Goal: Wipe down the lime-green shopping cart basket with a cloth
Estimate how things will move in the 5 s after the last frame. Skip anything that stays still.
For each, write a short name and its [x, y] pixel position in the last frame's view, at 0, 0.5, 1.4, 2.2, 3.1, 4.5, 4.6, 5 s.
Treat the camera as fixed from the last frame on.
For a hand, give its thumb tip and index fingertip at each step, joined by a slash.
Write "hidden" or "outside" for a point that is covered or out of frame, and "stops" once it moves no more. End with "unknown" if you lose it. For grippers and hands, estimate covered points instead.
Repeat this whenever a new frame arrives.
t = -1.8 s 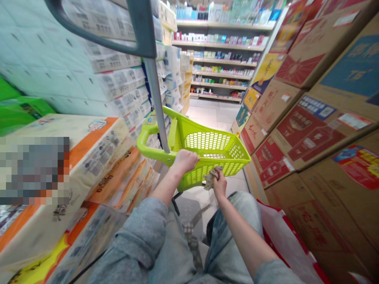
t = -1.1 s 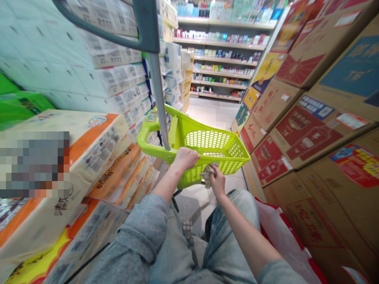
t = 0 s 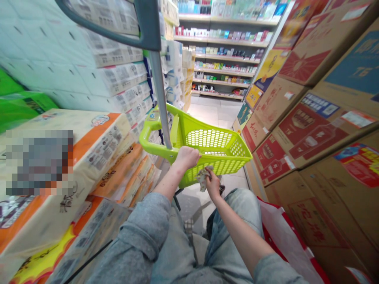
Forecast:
lime-green shopping cart: [200, 147] [200, 147] [201, 146] [203, 147] [206, 145] [213, 142] stops
crumpled whitish cloth: [204, 177] [203, 181] [212, 157] [211, 155] [237, 153] [206, 161] [207, 164] [203, 172]
left hand: [201, 155]/[195, 156] [201, 156]/[195, 156] [201, 156]/[195, 156] [180, 142]/[168, 148] [193, 147]/[180, 149] [203, 147]/[192, 147] stops
right hand: [208, 177]/[205, 169] [208, 177]/[206, 172] [215, 156]/[211, 151] [212, 154]/[209, 149] [239, 153]/[236, 146] [210, 157]/[210, 155] [211, 161]/[211, 158] [207, 168]/[206, 167]

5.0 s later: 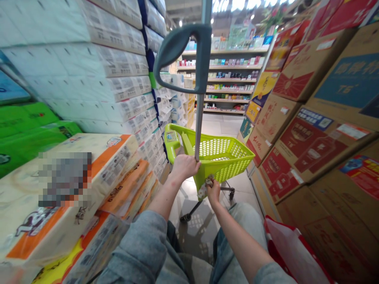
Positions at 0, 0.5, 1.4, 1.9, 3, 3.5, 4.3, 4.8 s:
crumpled whitish cloth: [205, 187] [203, 181] [199, 189] [197, 192] [203, 168] [200, 171] [201, 168] [216, 153]
left hand: [201, 163]/[192, 163] [199, 163]/[191, 163] [199, 163]/[191, 164] [199, 163]/[191, 164] [188, 153]/[188, 156] [184, 153]/[182, 161] [192, 160]/[188, 166] [203, 156]/[202, 167]
right hand: [209, 184]/[208, 182] [206, 176]/[208, 176] [200, 184]/[204, 184] [196, 189]/[202, 189] [206, 158]/[202, 159] [203, 164]/[200, 158] [198, 162]/[201, 161] [221, 155]/[220, 147]

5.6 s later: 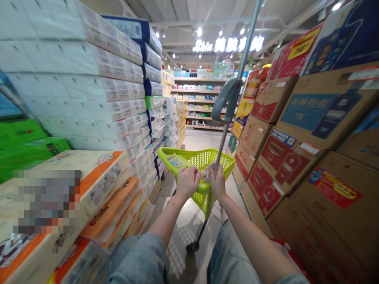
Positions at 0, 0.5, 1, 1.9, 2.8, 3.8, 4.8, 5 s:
crumpled whitish cloth: [209, 173] [207, 175] [210, 175] [207, 180] [217, 177] [221, 174] [220, 170] [221, 168]
left hand: [199, 172]/[198, 174] [197, 170]/[198, 168] [193, 169]/[195, 172] [199, 169]/[199, 168] [198, 166]/[197, 164] [191, 169]/[187, 164] [203, 169]/[195, 171] [200, 170]/[192, 177]
right hand: [211, 167]/[213, 163] [208, 167]/[208, 169] [215, 180]/[217, 172] [211, 182]/[207, 186] [208, 178]/[209, 181] [211, 177]/[209, 172] [216, 181]/[211, 171] [220, 176]/[217, 168]

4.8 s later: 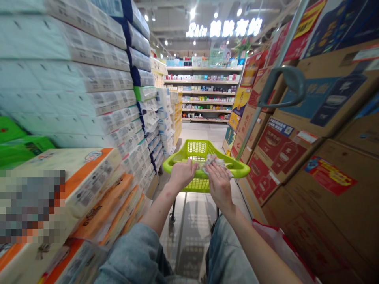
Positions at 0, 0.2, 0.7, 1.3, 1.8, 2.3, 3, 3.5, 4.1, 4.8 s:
crumpled whitish cloth: [216, 163] [216, 162] [207, 161] [216, 166] [224, 165] [219, 162] [215, 170] [232, 162] [221, 167] [221, 166]
left hand: [197, 164]/[190, 166] [195, 165]/[187, 172] [191, 163]/[186, 170] [189, 167]/[187, 172] [191, 166]/[188, 173] [192, 166]/[189, 174] [193, 166]/[189, 173] [201, 168]/[197, 178] [194, 166]/[194, 180] [202, 168]/[206, 177]
right hand: [211, 175]/[205, 165] [215, 170]/[213, 161] [203, 170]/[198, 161] [201, 170]/[197, 161] [225, 171]/[222, 161] [220, 166]/[214, 159] [205, 183]/[209, 171] [235, 169]/[231, 161] [220, 176]/[213, 170] [214, 173]/[213, 178]

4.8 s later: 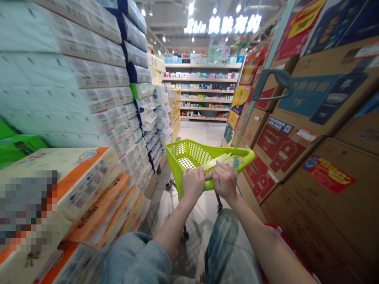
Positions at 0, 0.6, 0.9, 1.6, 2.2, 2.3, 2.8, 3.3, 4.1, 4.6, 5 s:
lime-green shopping cart: [200, 166] [196, 172] [192, 174] [192, 177] [193, 177] [193, 177] [194, 176] [194, 175] stops
crumpled whitish cloth: [220, 166] [230, 171] [228, 175] [215, 182] [210, 176] [212, 175] [219, 165] [218, 154] [209, 179] [217, 169] [214, 172]
left hand: [201, 168]/[205, 177] [194, 174]/[194, 179] [194, 176]/[193, 182] [200, 181]/[197, 187] [203, 181]/[199, 188] [203, 181]/[199, 188] [202, 181]/[199, 188] [203, 180]/[200, 188] [202, 179]/[199, 187] [205, 176]/[202, 185] [204, 176]/[201, 184]
right hand: [213, 172]/[212, 178] [229, 169]/[231, 180] [225, 176]/[226, 186] [215, 178]/[216, 184] [211, 177]/[209, 179] [212, 175]/[212, 176] [218, 165]/[216, 160] [214, 154]/[217, 153] [209, 184]/[210, 183] [216, 163]/[216, 161] [212, 169]/[212, 168]

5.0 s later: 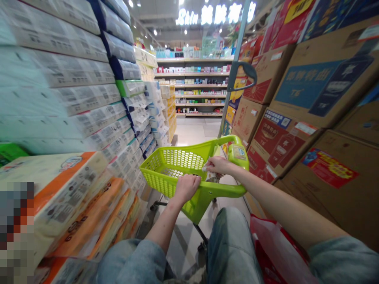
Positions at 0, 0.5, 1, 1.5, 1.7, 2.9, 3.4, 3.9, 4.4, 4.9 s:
crumpled whitish cloth: [210, 172] [208, 175] [204, 177] [210, 186] [205, 187] [219, 173] [218, 177] [227, 180] [225, 171] [220, 173]
left hand: [200, 177]/[197, 186] [193, 174]/[189, 184] [194, 175]/[189, 185] [187, 177]/[184, 182] [188, 177]/[185, 183] [194, 173]/[191, 182] [192, 174]/[189, 183] [192, 175]/[190, 183] [193, 175]/[191, 182] [194, 176]/[192, 181]
right hand: [208, 169]/[209, 167] [205, 175]/[205, 174] [201, 172]/[199, 171] [203, 182]/[203, 182] [202, 193]/[205, 188] [224, 173]/[228, 178] [220, 174]/[226, 181] [232, 187]/[230, 183] [231, 174]/[232, 173] [225, 176]/[227, 177]

